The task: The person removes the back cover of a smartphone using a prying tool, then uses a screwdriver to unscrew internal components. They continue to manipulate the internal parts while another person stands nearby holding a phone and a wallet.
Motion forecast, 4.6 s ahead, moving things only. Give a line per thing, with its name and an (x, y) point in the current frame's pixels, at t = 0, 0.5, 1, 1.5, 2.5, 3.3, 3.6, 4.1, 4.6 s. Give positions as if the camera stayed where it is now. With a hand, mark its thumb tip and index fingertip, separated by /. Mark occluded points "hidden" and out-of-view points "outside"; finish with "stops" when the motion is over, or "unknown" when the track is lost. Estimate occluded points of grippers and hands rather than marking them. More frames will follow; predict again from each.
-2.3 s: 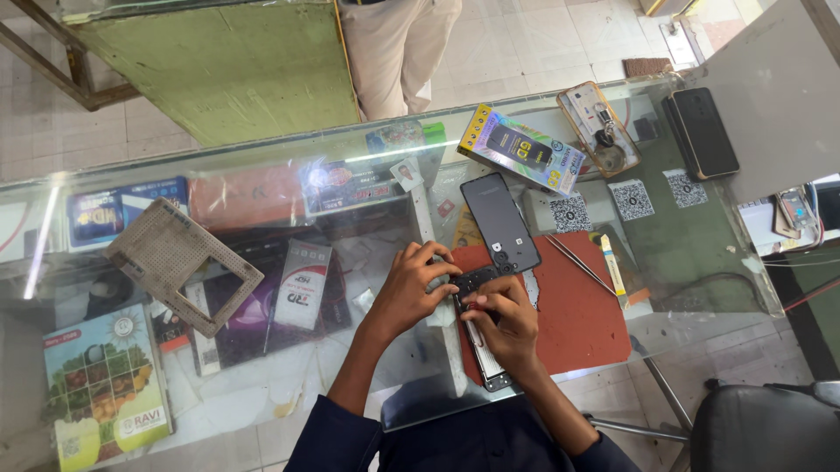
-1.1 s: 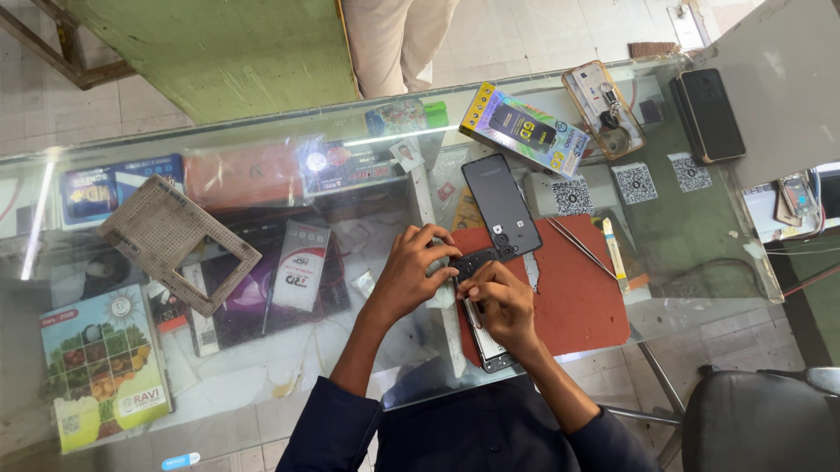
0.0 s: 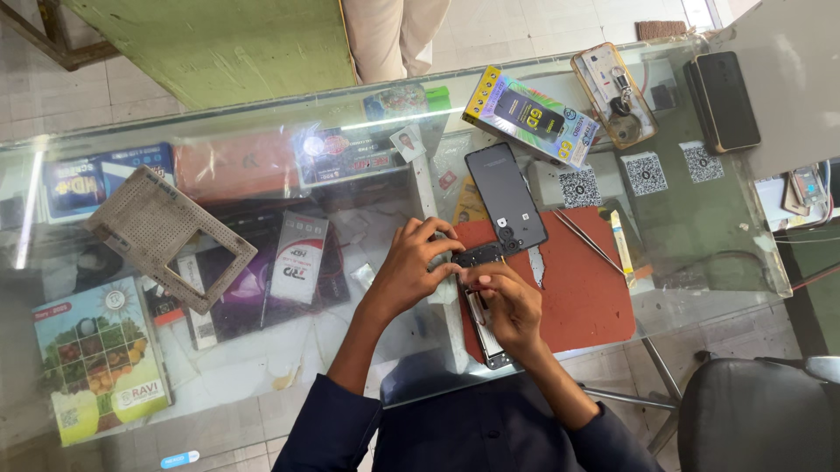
red precision screwdriver: (475, 281) (479, 281) hidden hidden hidden (532, 244) (554, 236) (616, 235) (525, 258)
left hand: (459, 270)/(460, 251) (461, 270)/(461, 251) (437, 271)/(456, 241) (449, 249)/(467, 237) (434, 247)/(452, 238) (476, 283)/(474, 261) (508, 257)/(507, 248) (525, 222)/(543, 209) (463, 259)/(465, 226)
right hand: (478, 289)/(480, 277) (490, 279)/(474, 269) (446, 297)/(442, 276) (457, 288)/(447, 272) (454, 290)/(447, 272) (516, 253)/(551, 217) (538, 242)/(576, 211) (600, 236)/(653, 216) (515, 267)/(540, 235)

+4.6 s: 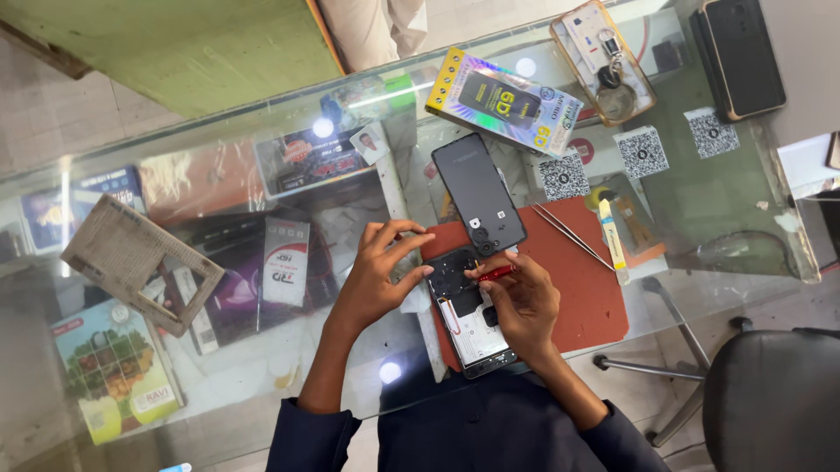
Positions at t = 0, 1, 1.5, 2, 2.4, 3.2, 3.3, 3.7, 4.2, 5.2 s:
red precision screwdriver: (495, 274) (460, 291) (459, 293) (465, 289) (464, 290) (468, 287) (470, 288) (502, 279) (521, 257) (479, 257)
left hand: (431, 275)/(432, 240) (444, 296)/(443, 247) (446, 301)/(445, 250) (447, 303)/(447, 253) (447, 300)/(446, 252) (448, 302)/(447, 253) (447, 304)/(447, 262) (465, 300)/(460, 288) (462, 298)/(464, 282) (462, 298)/(463, 279)
right hand: (487, 282)/(508, 250) (475, 285)/(467, 288) (462, 299)/(462, 282) (474, 287)/(461, 274) (461, 291)/(465, 283) (464, 296)/(473, 275) (471, 289)/(469, 276) (488, 284)/(514, 260) (506, 262)/(536, 236) (489, 249)/(474, 243)

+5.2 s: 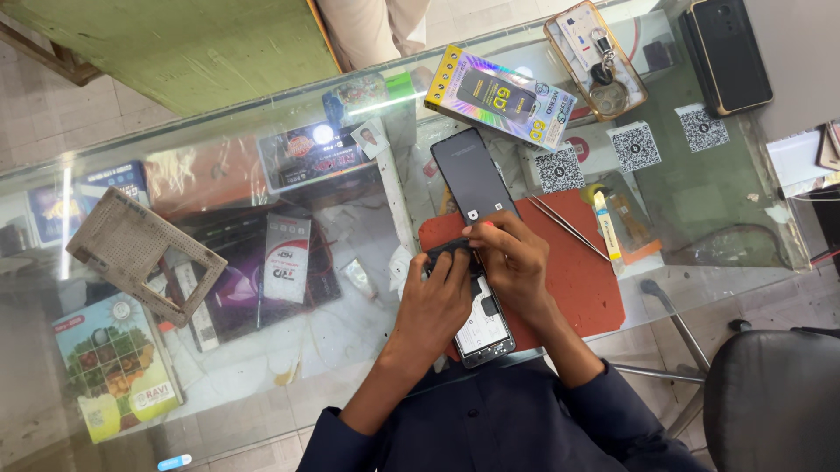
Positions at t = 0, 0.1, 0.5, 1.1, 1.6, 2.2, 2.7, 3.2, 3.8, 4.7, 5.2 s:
red precision screwdriver: (475, 241) (469, 244) (464, 231) hidden hidden hidden hidden hidden (473, 230) (562, 210) (499, 227)
left hand: (459, 284)/(460, 265) (458, 284)/(458, 264) (447, 253)/(443, 239) (482, 196)/(481, 184) (443, 212)/(441, 190) (434, 247)/(430, 228) (439, 250)/(436, 232) (438, 251)/(432, 233) (454, 234)/(455, 229) (486, 222)/(485, 220) (435, 233)/(434, 225)
right hand: (485, 234)/(470, 226) (486, 242)/(465, 233) (482, 232)/(465, 221) (483, 239)/(473, 230) (472, 236)/(471, 218) (472, 229)/(473, 208) (472, 238)/(468, 215) (478, 233)/(465, 223) (478, 235)/(467, 220) (549, 217)/(592, 188) (490, 238)/(516, 196)

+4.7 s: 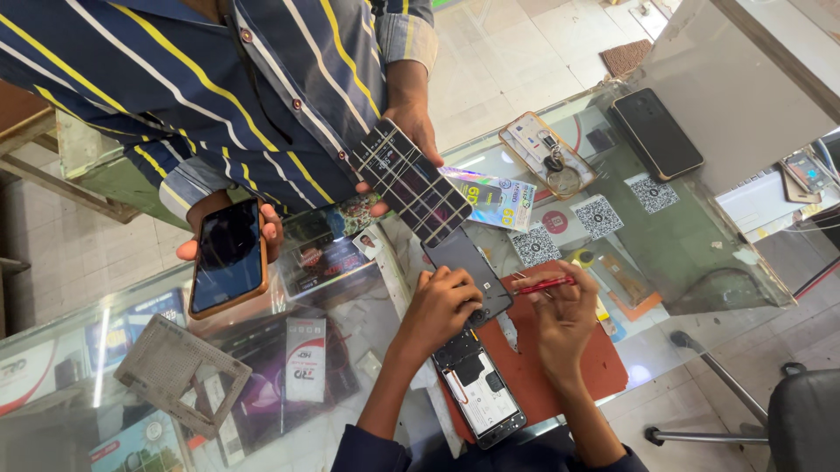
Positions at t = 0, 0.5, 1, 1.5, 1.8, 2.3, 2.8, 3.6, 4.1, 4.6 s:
red precision screwdriver: (539, 286) (489, 308) (465, 313) (444, 331) (447, 331) (444, 334) (440, 341) (446, 332) stops
left hand: (478, 304)/(477, 303) (432, 321)/(431, 314) (425, 330)/(427, 329) stops
right hand: (531, 293)/(560, 264) (483, 319)/(498, 279) (470, 318)/(473, 286) (443, 332)/(440, 320) (446, 325)/(445, 318) (449, 329)/(440, 332) (454, 335)/(439, 338) (447, 332)/(448, 322) (436, 336)/(436, 324) (449, 331)/(438, 328)

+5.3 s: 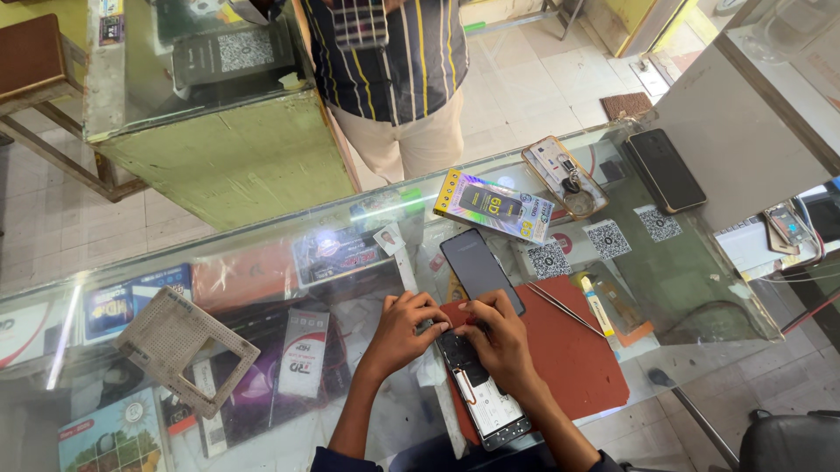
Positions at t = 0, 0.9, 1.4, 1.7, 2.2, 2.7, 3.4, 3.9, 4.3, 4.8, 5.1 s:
red precision screwdriver: (469, 315) (462, 325) (470, 319) (470, 319) (470, 317) (474, 317) (537, 311) (570, 318) (533, 328) (569, 325) (579, 326)
left hand: (446, 328)/(444, 325) (447, 329)/(446, 326) (446, 330)/(445, 326) (446, 329)/(444, 325) (457, 335)/(444, 330) (459, 335)/(444, 330) (467, 336)/(463, 332) (468, 334)/(461, 329) (460, 332)/(462, 337) (470, 332)/(462, 326) (480, 324)/(469, 320)
right hand: (462, 328)/(465, 306) (471, 326)/(456, 318) (471, 326)/(468, 308) (471, 327)/(468, 308) (472, 329)/(475, 303) (479, 324)/(476, 299) (524, 322)/(552, 287) (554, 328)/(587, 292) (520, 342)/(541, 302) (556, 334)/(584, 297) (563, 335)/(593, 298)

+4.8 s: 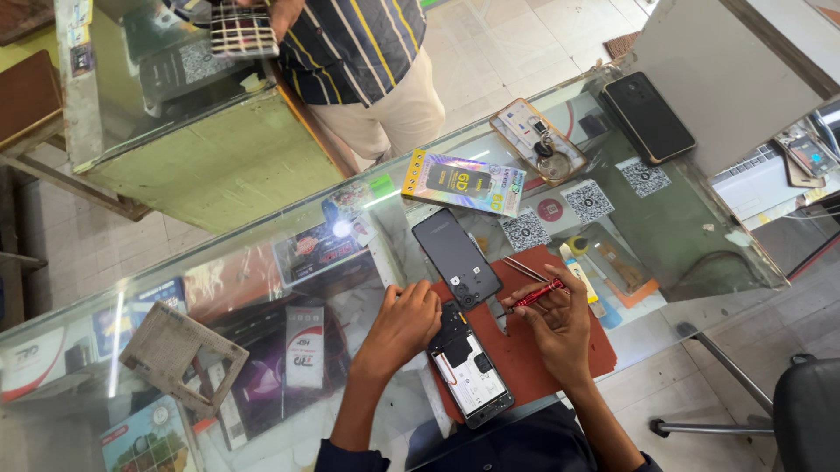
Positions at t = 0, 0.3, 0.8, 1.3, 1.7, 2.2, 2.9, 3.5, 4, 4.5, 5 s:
red precision screwdriver: (533, 296) (546, 296) (558, 297) (464, 302) (442, 309) (418, 328) (428, 317) (433, 309) (427, 311) (435, 299) (428, 311)
left hand: (440, 313)/(432, 308) (446, 305)/(437, 301) (470, 282)/(466, 277) (421, 318)/(420, 312) (419, 317)/(416, 311) (416, 316)/(417, 311) (416, 314)/(419, 308) (422, 314)/(422, 307) stops
right hand: (521, 308)/(545, 267) (531, 307)/(558, 265) (542, 308)/(571, 269) (455, 316)/(461, 275) (442, 315)/(442, 281) (431, 323)/(416, 317) (438, 320)/(425, 311) (442, 314)/(435, 297) (432, 312)/(426, 303) (440, 304)/(438, 285) (437, 311)/(426, 299)

